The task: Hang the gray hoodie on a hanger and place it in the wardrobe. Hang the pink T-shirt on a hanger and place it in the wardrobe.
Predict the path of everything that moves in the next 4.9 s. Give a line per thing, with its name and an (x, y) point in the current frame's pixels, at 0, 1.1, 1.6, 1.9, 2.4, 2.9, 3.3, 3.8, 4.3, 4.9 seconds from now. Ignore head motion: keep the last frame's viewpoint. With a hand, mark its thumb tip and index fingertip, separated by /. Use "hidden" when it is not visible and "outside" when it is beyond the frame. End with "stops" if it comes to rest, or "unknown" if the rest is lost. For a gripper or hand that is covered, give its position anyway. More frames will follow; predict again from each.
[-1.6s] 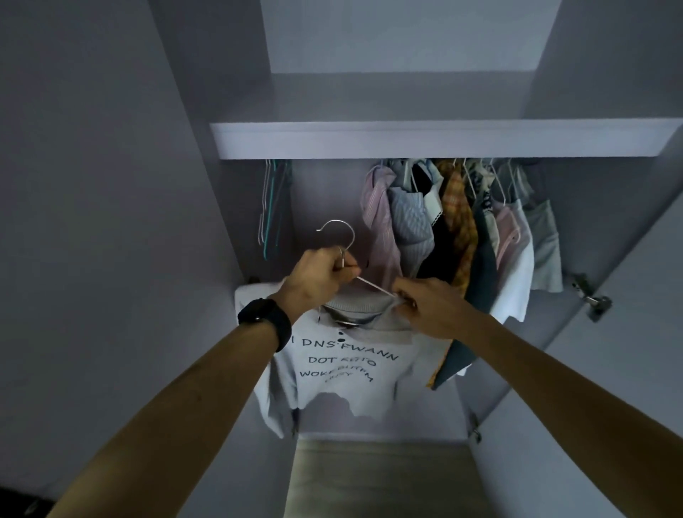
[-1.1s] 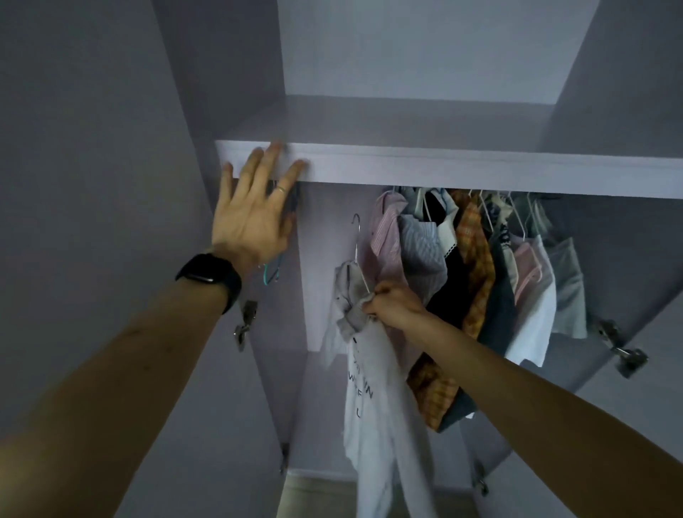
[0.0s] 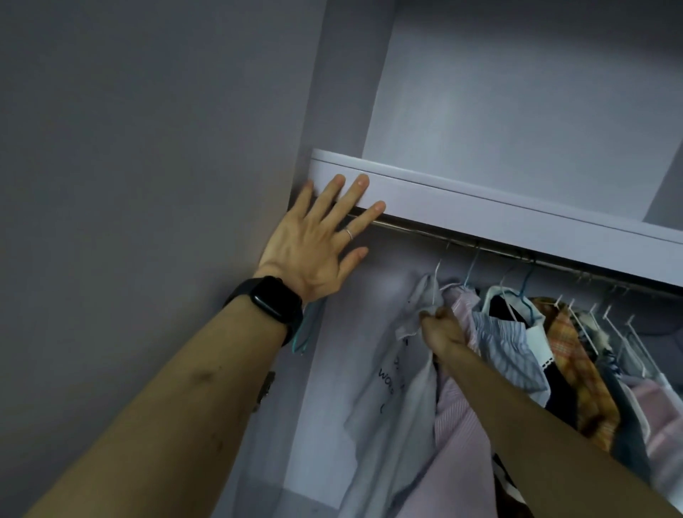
gray hoodie: (397, 406) (443, 433) stops
left hand: (367, 244)/(379, 189) outside outside unknown
right hand: (423, 315)/(425, 314) outside unknown

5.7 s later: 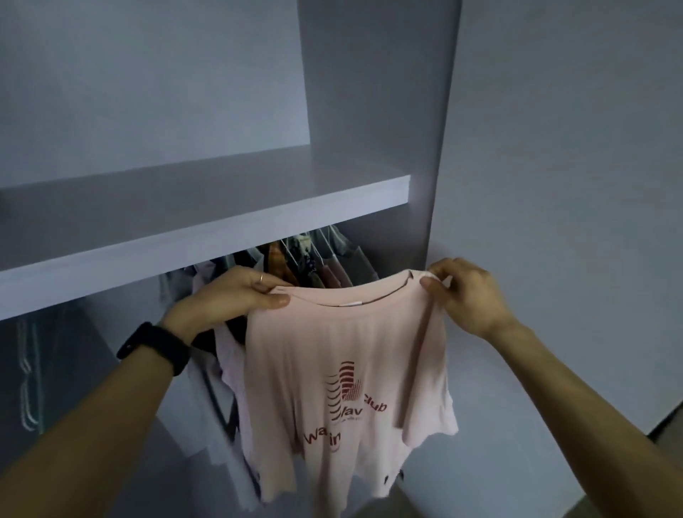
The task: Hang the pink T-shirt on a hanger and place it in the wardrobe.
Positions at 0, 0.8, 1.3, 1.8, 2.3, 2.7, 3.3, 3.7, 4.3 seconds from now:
pink T-shirt: (347, 385) (309, 406) (274, 430) outside outside outside outside outside outside
teal plastic hanger: (37, 374) (37, 374) (37, 374) (37, 374) (37, 374) (27, 367) (108, 332) (208, 411) (238, 390)
left hand: (287, 301)/(298, 287) (271, 334)/(269, 337) (198, 360)/(195, 362) outside outside outside outside outside (182, 450)/(198, 426)
right hand: (426, 277)/(427, 278) (376, 298)/(379, 300) (324, 325)/(327, 326) (238, 399)/(235, 393) (83, 423)/(91, 414) (30, 440)/(51, 419) (144, 348)/(152, 356) (278, 397)/(317, 412) (315, 442)/(318, 439)

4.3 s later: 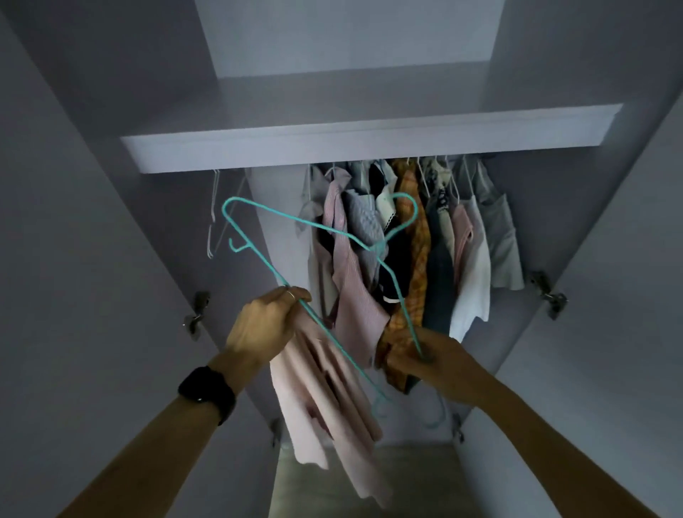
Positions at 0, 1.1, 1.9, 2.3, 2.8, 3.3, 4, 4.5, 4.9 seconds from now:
pink T-shirt: (326, 401) (299, 371) (321, 337) (328, 338) (325, 333) (345, 328) (356, 353) (301, 368) (316, 359)
teal plastic hanger: (341, 278) (396, 179) (340, 234) (350, 238) (346, 243) (379, 233) (342, 206) (302, 241) (307, 234)
left hand: (291, 306)/(305, 296) (270, 261)/(281, 258) (254, 244)/(252, 230) (250, 237)/(249, 229) (234, 231)/(228, 215) (274, 205)/(273, 200) (333, 246)/(333, 250) (312, 248)/(302, 259) (316, 240)/(307, 251)
right hand: (390, 355)/(394, 352) (413, 197)/(428, 208) (383, 244)/(385, 264) (401, 246)/(407, 271) (395, 251)/(396, 274) (366, 218)/(392, 241) (319, 203)/(340, 231) (368, 264)/(361, 260) (378, 243)/(370, 238)

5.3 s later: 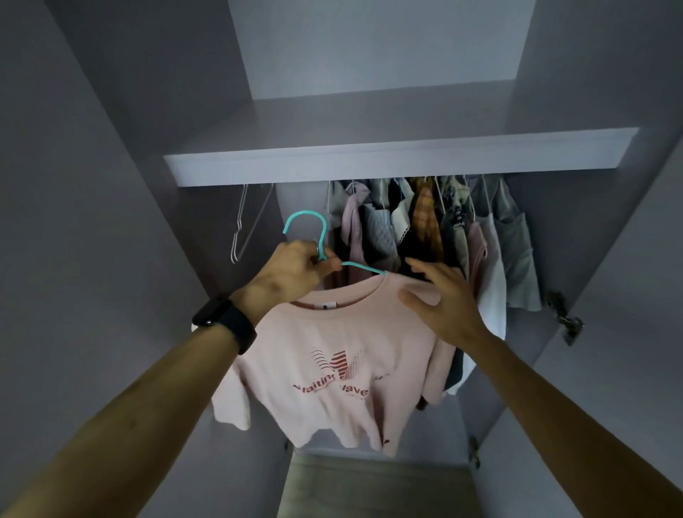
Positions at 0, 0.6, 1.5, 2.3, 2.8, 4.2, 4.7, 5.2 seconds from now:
pink T-shirt: (331, 363) (335, 358) (309, 384) (289, 383) (284, 359) (313, 310) (293, 301) (293, 301)
teal plastic hanger: (329, 256) (325, 257) (313, 282) (277, 271) (304, 236) (316, 196) (298, 194) hidden
left hand: (336, 260)/(337, 262) (333, 262)/(333, 268) (322, 291)/(322, 295) (209, 277)/(205, 237) (198, 271)/(196, 239) (201, 276)/(195, 246) (258, 305)/(254, 284) (401, 381)/(406, 355)
right hand: (401, 294)/(407, 261) (419, 293)/(411, 272) (365, 317)/(372, 322) (283, 306)/(286, 319) (299, 263)/(298, 272) (308, 233)/(319, 231) (323, 259)/(327, 246) (450, 418)/(451, 398)

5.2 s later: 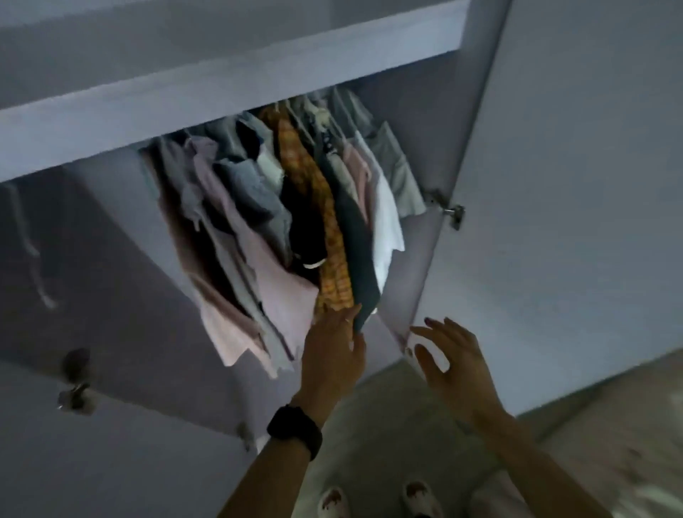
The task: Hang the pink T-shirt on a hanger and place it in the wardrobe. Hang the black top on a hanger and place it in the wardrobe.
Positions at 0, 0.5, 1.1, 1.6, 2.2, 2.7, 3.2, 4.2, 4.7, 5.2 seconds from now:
black top: hidden outside outside outside outside outside outside (550, 377) (426, 291) (379, 291)
left hand: (361, 334)/(356, 306) outside outside outside outside outside outside (502, 254)/(507, 248) (383, 225)/(388, 234) (309, 254)/(304, 266)
right hand: (419, 348)/(413, 329) outside outside outside outside outside outside outside (505, 260)/(495, 250) (417, 225)/(406, 221)

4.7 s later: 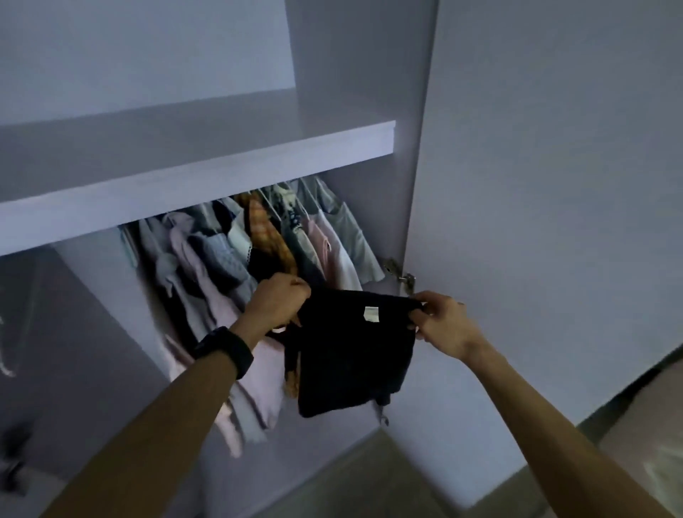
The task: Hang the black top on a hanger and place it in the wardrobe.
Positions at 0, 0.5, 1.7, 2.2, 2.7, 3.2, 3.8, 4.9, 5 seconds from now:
black top: (352, 350) (308, 357) (157, 455) outside outside outside outside (267, 487) (274, 488)
white wire hanger: hidden outside outside outside outside outside outside (215, 414) (240, 410)
left hand: (306, 294)/(313, 302) (236, 330)/(232, 342) outside outside outside outside outside (183, 458)/(190, 427) (203, 450)/(212, 414)
right hand: (414, 314)/(406, 305) (337, 291)/(327, 288) (143, 294)/(125, 283) (152, 382)/(137, 368) outside/(22, 343) outside (15, 294)/(40, 299) (270, 414)/(287, 421) (261, 391)/(262, 404)

